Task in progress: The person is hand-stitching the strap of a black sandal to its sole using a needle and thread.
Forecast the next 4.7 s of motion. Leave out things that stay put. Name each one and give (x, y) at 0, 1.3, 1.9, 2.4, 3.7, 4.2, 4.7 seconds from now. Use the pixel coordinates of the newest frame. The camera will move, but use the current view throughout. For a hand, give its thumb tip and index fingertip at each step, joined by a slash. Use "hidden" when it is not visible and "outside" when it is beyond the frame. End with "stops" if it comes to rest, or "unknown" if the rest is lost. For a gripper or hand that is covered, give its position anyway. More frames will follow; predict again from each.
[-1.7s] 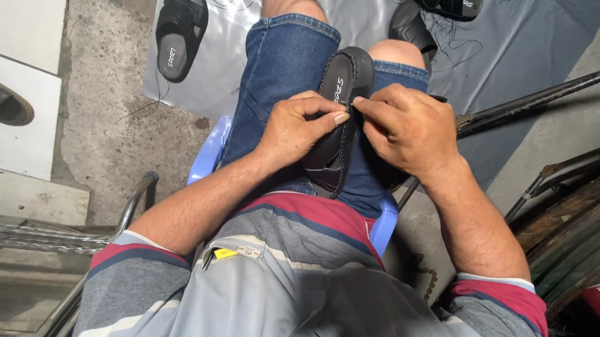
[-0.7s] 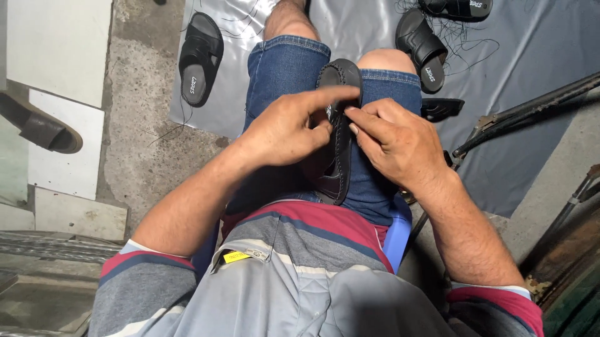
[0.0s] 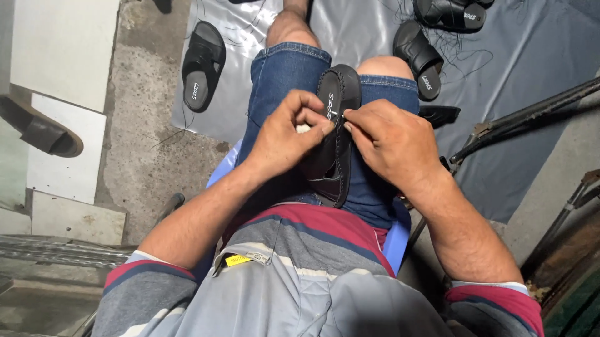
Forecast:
black cross-strap sandal: (335, 136) (336, 139) (335, 146) (335, 139) (335, 153) (331, 137) (336, 138)
brass-handled stitching needle (awl): (343, 115) (376, 127) (354, 132) outside (368, 133) (350, 118) (346, 113)
black stitching thread: (333, 120) hidden (325, 129) hidden (335, 124) hidden hidden
left hand: (325, 127)/(319, 109) (319, 141)/(325, 97) (321, 137)/(323, 91) (303, 134)/(312, 118) (332, 133)/(343, 127) (296, 124)/(300, 107) (336, 123)/(336, 118)
right hand: (351, 121)/(346, 115) (346, 126)/(349, 129) (335, 129)/(330, 122) outside (337, 131)/(340, 130) (380, 129)/(353, 115) (376, 123)/(349, 107)

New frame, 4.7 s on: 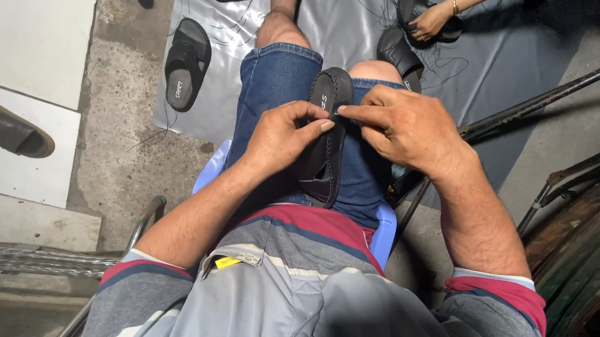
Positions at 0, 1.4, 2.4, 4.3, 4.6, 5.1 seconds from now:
black cross-strap sandal: (328, 139) (327, 132) (333, 136) (335, 143) (330, 143) (340, 146)
brass-handled stitching needle (awl): (338, 114) (337, 112) (342, 114) (421, 118) (389, 110) (399, 111)
left hand: (329, 124)/(328, 119) (327, 122)/(330, 114) (329, 117)/(350, 87) (305, 134)/(314, 128) (303, 138)/(309, 133) (329, 132)/(328, 105)
right hand: (367, 124)/(342, 108) (353, 120)/(341, 111) (368, 141)/(347, 118) (411, 102)/(423, 76) (369, 101)/(370, 97) (381, 95)/(377, 90)

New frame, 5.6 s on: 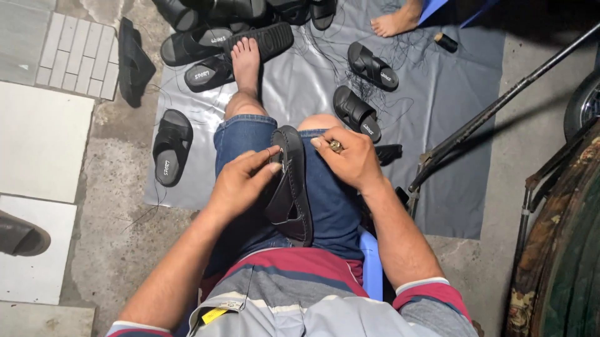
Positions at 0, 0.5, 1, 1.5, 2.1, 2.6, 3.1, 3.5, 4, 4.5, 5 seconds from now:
black cross-strap sandal: (290, 185) (282, 179) (284, 183) (285, 179) stops
brass-handled stitching needle (awl): (335, 145) (314, 149) (292, 152) (291, 152) (291, 154) (291, 153) (291, 152) (316, 146) (293, 153) stops
black stitching thread: (305, 138) (137, 157) hidden hidden hidden (278, 160) (278, 150) hidden hidden hidden (275, 154)
left hand: (278, 166)/(278, 148) (107, 136)/(112, 135) (281, 173)/(280, 151) (285, 164)/(284, 156) (286, 165)/(287, 157) (270, 168)/(271, 164) (274, 159)/(278, 138) (277, 163)/(277, 145) (280, 171)/(275, 160) (282, 170)/(276, 162) (268, 159)/(262, 147)
right hand: (314, 140)/(314, 139) (336, 140)/(325, 122) (314, 158)/(299, 150) (314, 156)/(294, 149) (311, 156)/(295, 151) (304, 159)/(293, 152) (304, 158)/(293, 152) (341, 155)/(319, 144) (315, 158)/(296, 150) (308, 162)/(293, 150) (295, 157)/(291, 152)

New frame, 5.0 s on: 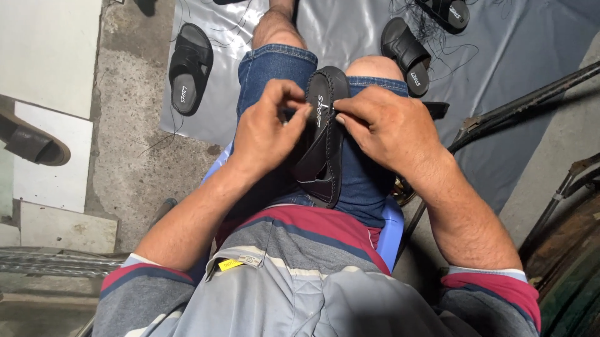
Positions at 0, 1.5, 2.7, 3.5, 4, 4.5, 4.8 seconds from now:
brass-handled stitching needle (awl): (335, 112) (341, 110) (376, 113) (352, 107) (337, 103) stops
black stitching thread: (317, 107) (314, 106) (345, 103) hidden hidden hidden hidden
left hand: (307, 111)/(302, 95) (306, 101)/(307, 75) (325, 127)/(324, 99) (154, 57)/(150, 55) (325, 124)/(321, 104) (330, 116)/(330, 111) (332, 116)/(332, 110)
right hand: (341, 114)/(337, 107) (326, 105)/(322, 101) (358, 100)/(356, 95) (396, 99)/(379, 78) (364, 112)/(341, 102) (364, 116)/(344, 100) (357, 118)/(342, 101)

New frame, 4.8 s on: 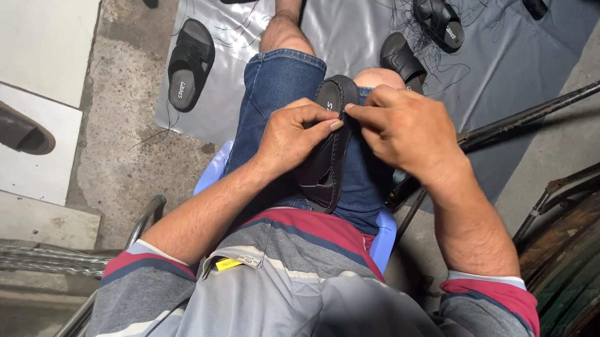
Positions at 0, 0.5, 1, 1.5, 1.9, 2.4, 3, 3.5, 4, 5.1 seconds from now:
black cross-strap sandal: (330, 145) (330, 142) (332, 142) (338, 143) (333, 145) (332, 145) (333, 147) (337, 144) (330, 147) (341, 151)
brass-handled stitching needle (awl): (345, 111) (343, 111) (346, 112) (372, 111) (348, 113) (345, 113) (344, 113) (402, 122) (367, 124) (398, 120)
black stitching thread: hidden hidden (340, 110) hidden hidden hidden hidden (334, 106) (321, 119) (379, 78)
left hand: (339, 123)/(339, 117) (331, 123)/(334, 118) (333, 116)/(340, 104) (326, 123)/(337, 94) (328, 130)/(329, 109) (331, 131)/(328, 115) (326, 122)/(341, 91) (330, 109)/(345, 93) (312, 134)/(318, 94) (309, 133)/(318, 137)
right hand: (362, 126)/(349, 109) (359, 118)/(347, 111) (358, 120)/(347, 110) (391, 126)/(374, 109) (369, 124)/(353, 110) (359, 125)/(350, 111) (352, 118)/(347, 111) (374, 126)/(377, 101) (341, 127)/(336, 124) (372, 111)/(371, 108)

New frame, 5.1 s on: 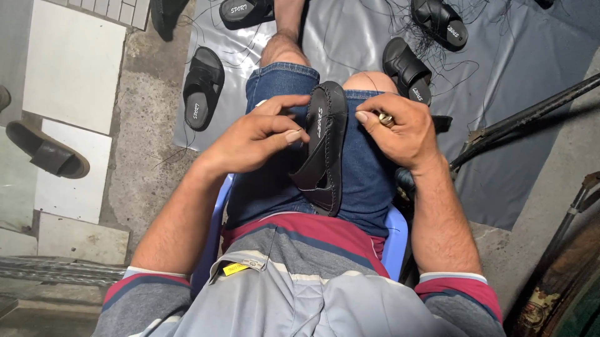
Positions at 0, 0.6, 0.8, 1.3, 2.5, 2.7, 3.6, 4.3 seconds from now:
black cross-strap sandal: (323, 150) (321, 149) (324, 153) (330, 131) (333, 126) (336, 127) (328, 121) (349, 106)
brass-handled stitching needle (awl): (384, 118) (371, 115) (372, 120) (372, 170) (461, 178) (426, 194) (337, 108) (358, 103)
black stitching thread: (361, 80) (348, 97) (349, 107) (349, 146) (404, 168) (398, 176) hidden hidden
left hand: (294, 135)/(304, 139) (310, 121)/(319, 108) (310, 128)/(318, 110) (328, 154)/(326, 128) (329, 144)/(315, 96) (350, 140)/(351, 132) (330, 120)/(328, 100) (353, 111)/(354, 105)
right hand: (358, 111)/(357, 108) (354, 105)/(350, 103) (354, 114)/(353, 107) (356, 158)/(353, 153) (427, 168)/(416, 166) (389, 196)/(384, 194) (356, 118)/(343, 108) (378, 113)/(364, 103)

